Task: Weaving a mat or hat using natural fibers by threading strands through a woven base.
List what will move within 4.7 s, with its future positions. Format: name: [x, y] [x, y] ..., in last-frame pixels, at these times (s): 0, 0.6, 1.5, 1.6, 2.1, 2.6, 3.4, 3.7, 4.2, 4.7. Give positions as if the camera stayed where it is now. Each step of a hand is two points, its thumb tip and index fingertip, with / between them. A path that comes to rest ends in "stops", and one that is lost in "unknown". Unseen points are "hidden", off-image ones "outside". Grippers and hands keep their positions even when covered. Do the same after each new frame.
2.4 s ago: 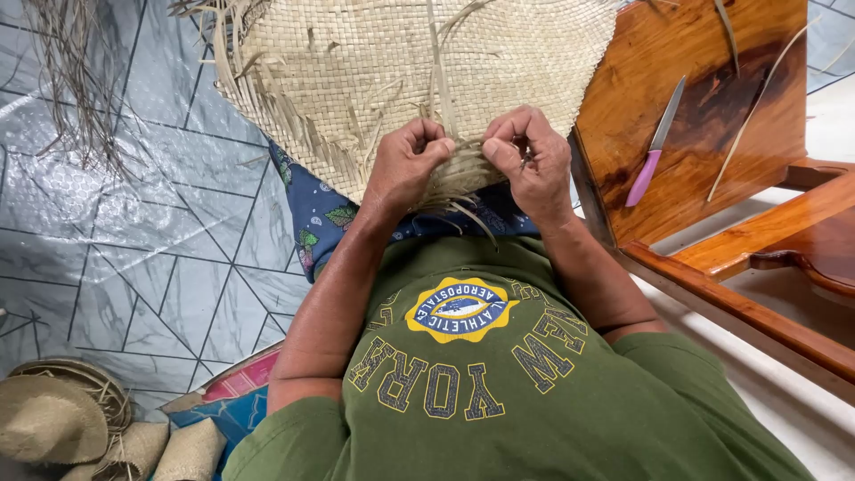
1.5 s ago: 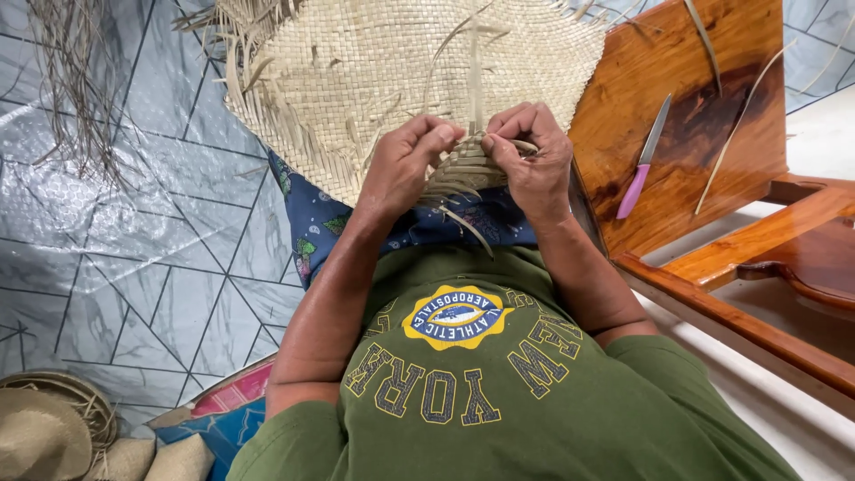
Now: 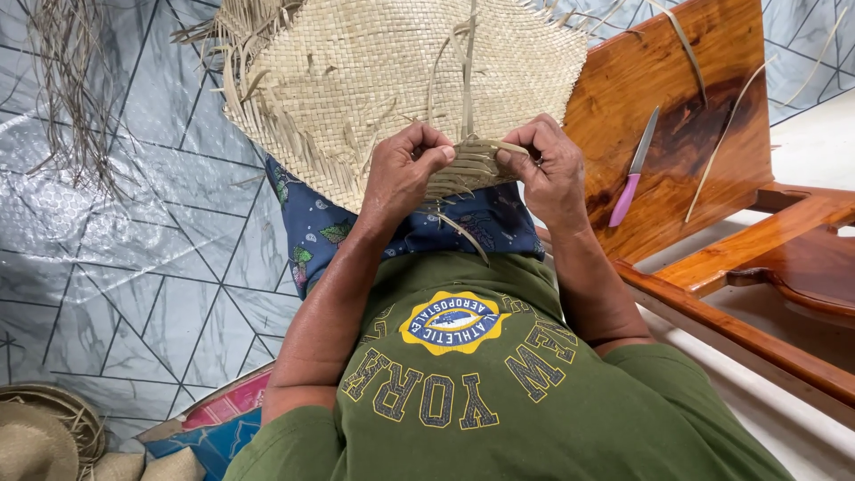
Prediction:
thin weaving tool with blue and white handle: hidden hidden [512, 177] [510, 174] [512, 156] [519, 172] hidden hidden hidden hidden
left hand: [454, 154]/[450, 153] [441, 149]/[442, 151] [464, 166]/[450, 161] [462, 167]/[448, 160] [436, 157]/[431, 140] [443, 164]/[435, 147] [456, 172]/[445, 159] [460, 159]/[451, 146] [458, 153]/[447, 143] [464, 155]/[456, 143]
right hand: [494, 148]/[502, 148] [476, 156]/[482, 157] [468, 157]/[481, 160] [468, 155]/[480, 159] [474, 140]/[486, 142] [476, 158]/[492, 150] [482, 159]/[497, 145] [482, 168]/[500, 145] [518, 131]/[523, 133] [478, 141]/[489, 136]

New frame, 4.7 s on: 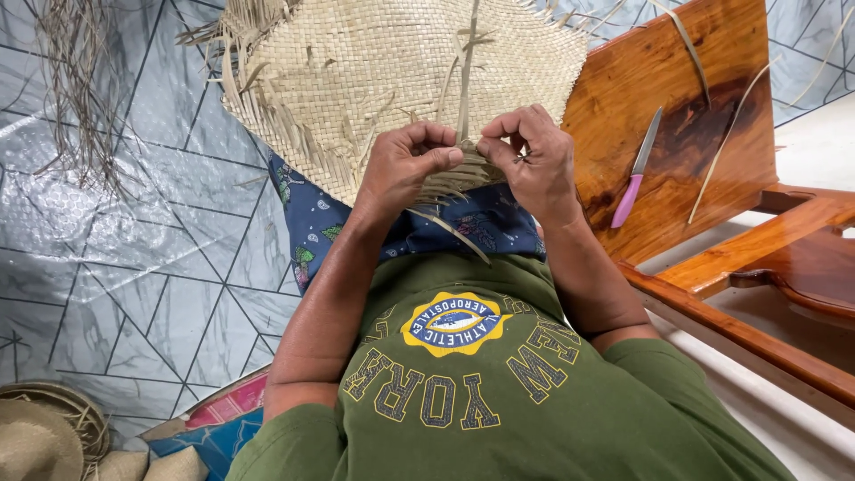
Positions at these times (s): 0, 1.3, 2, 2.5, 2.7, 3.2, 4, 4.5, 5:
thin weaving tool with blue and white handle: hidden [564, 153] [565, 156] [549, 143] [551, 139] [527, 155] [520, 163] [512, 162] [509, 163]
left hand: [464, 155]/[456, 143] [456, 154]/[455, 148] [459, 161]/[457, 154] [460, 158]/[456, 158] [461, 160]/[454, 164] [462, 157]/[457, 164] [460, 143]/[459, 162] [458, 148]/[445, 145] [454, 177]/[437, 163]
right hand: [477, 140]/[489, 136] [486, 142]/[511, 153] [480, 140]/[508, 155] [472, 141]/[499, 151] [469, 143]/[496, 151] [471, 155]/[487, 161] [484, 157]/[476, 155] stops

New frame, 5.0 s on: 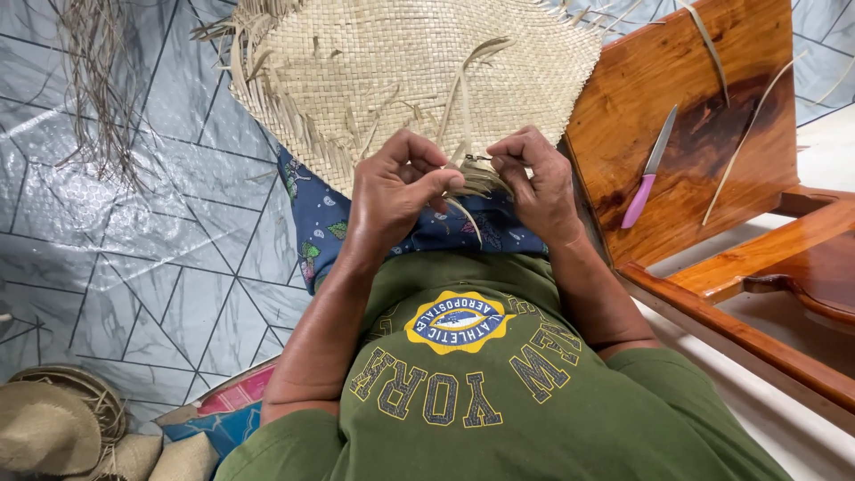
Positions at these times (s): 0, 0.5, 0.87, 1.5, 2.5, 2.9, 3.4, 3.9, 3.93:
thin weaving tool with blue and white handle: [518, 162] [517, 166] [516, 172] [514, 177] stops
left hand: [462, 176]/[444, 161] [451, 169]/[444, 175] [448, 178]/[439, 185] [440, 179]/[435, 181] [445, 179]/[441, 188] stops
right hand: [495, 155]/[491, 150] [490, 158]/[486, 153] [488, 163]/[482, 159] [487, 168]/[482, 165] [481, 169]/[476, 168] stops

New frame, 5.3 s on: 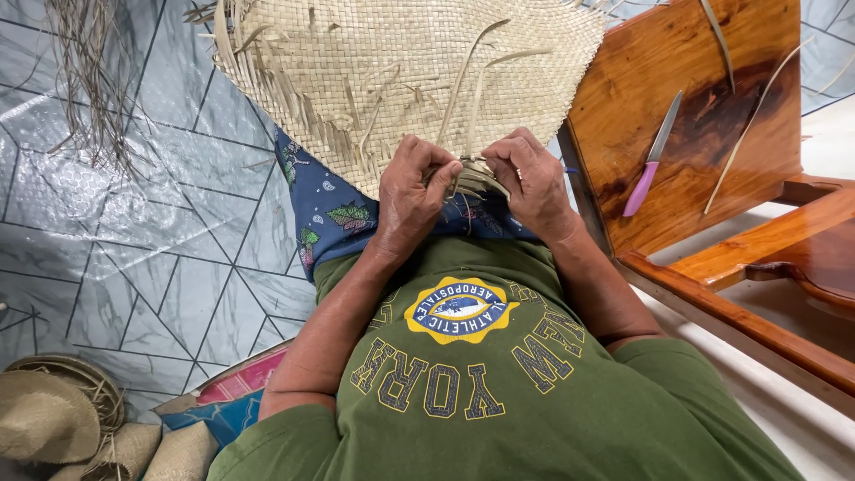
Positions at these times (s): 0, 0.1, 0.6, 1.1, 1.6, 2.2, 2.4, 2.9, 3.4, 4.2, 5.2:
thin weaving tool with blue and white handle: [522, 164] [521, 166] [531, 167] [536, 172] [550, 164] [548, 177] [552, 175] [553, 167] [547, 172] [542, 178] [536, 170]
left hand: [460, 162]/[453, 168] [467, 167]/[454, 171] [469, 176]/[476, 166] [476, 202]/[470, 174] [475, 175]/[467, 173] [468, 180]/[469, 172] [468, 179]/[471, 172] [468, 176]/[469, 171] [471, 180]/[468, 176] [457, 201]/[457, 160] [461, 164]/[463, 152]
right hand: [487, 154]/[484, 152] [488, 157]/[485, 155] [489, 163]/[485, 158] [487, 166]/[486, 163] [493, 161]/[493, 162] [498, 168]/[500, 168] [503, 168]/[506, 169] [507, 165]/[507, 166] [506, 168]/[503, 168] [517, 172]/[512, 171] [501, 169]/[496, 166]

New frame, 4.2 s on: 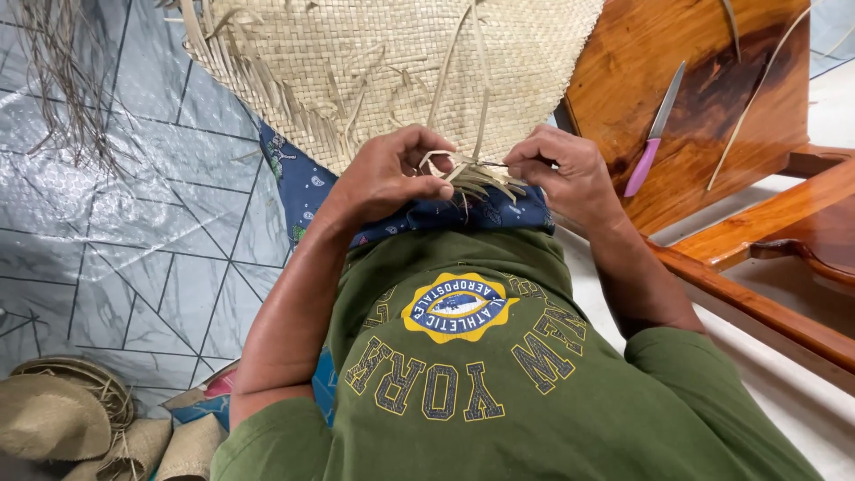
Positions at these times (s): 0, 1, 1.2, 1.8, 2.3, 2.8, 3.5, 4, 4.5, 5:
woven straw mat: [398, 68] [407, 63] [403, 69] [401, 68] [404, 69] [416, 64] [423, 67] [414, 64] [413, 62] [414, 56]
thin weaving tool with blue and white handle: [537, 168] [530, 160] [524, 149] [508, 158] [508, 158] [502, 159] [508, 166] [510, 167] [513, 164] [532, 156]
left hand: [449, 196]/[448, 152] [450, 158]/[453, 144] [464, 157]/[453, 170] [439, 162]/[443, 157] [427, 164]/[415, 144] [448, 178]/[434, 166] [446, 170]/[435, 166] [462, 173]/[460, 148] [459, 171]/[452, 158] [448, 170]/[442, 163]
right hand: [511, 163]/[506, 162] [494, 160]/[488, 157] [481, 160]/[475, 162] [476, 159]/[470, 158] [473, 156]/[467, 153] [471, 152]/[463, 150] [475, 161]/[469, 160] [478, 160]/[469, 160] [477, 161]/[471, 157] [486, 161]/[475, 163]

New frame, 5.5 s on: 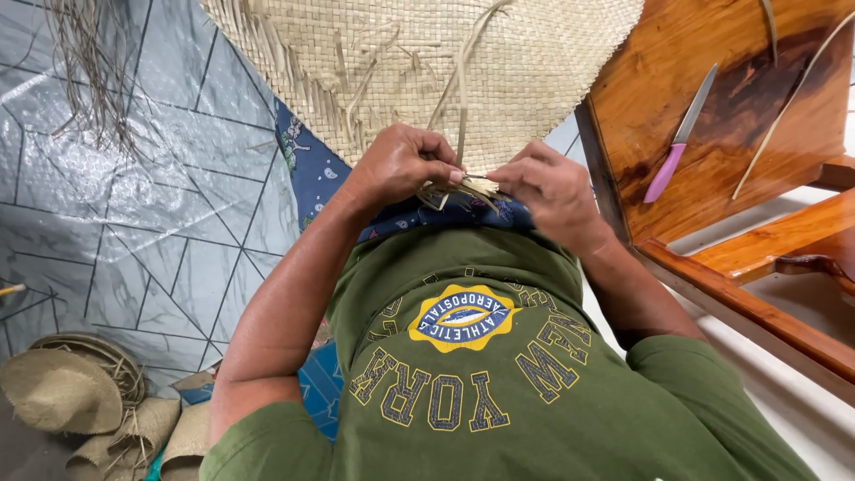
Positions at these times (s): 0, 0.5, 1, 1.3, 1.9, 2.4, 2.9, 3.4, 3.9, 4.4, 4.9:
thin weaving tool with blue and white handle: [540, 176] [547, 175] [550, 168] [556, 168] [551, 170] [554, 168] [555, 167] [575, 154] [518, 162] hidden hidden
left hand: [462, 182]/[461, 171] [470, 179]/[457, 177] [460, 173]/[446, 170] [451, 176]/[444, 145] [495, 201]/[467, 152] [468, 165]/[458, 153] [469, 152]/[453, 153] [465, 163]/[452, 163] [466, 163]/[458, 158] [461, 155]/[450, 151] [454, 145]/[446, 149]
right hand: [500, 179]/[493, 181] [504, 172]/[491, 176] [519, 164]/[507, 170] [525, 162]/[515, 165] [524, 164]/[514, 160] [534, 163]/[524, 159] [536, 162]/[524, 157] [564, 151]/[554, 148] [475, 164]/[487, 160] [474, 148]/[488, 154] [490, 150]/[504, 155]

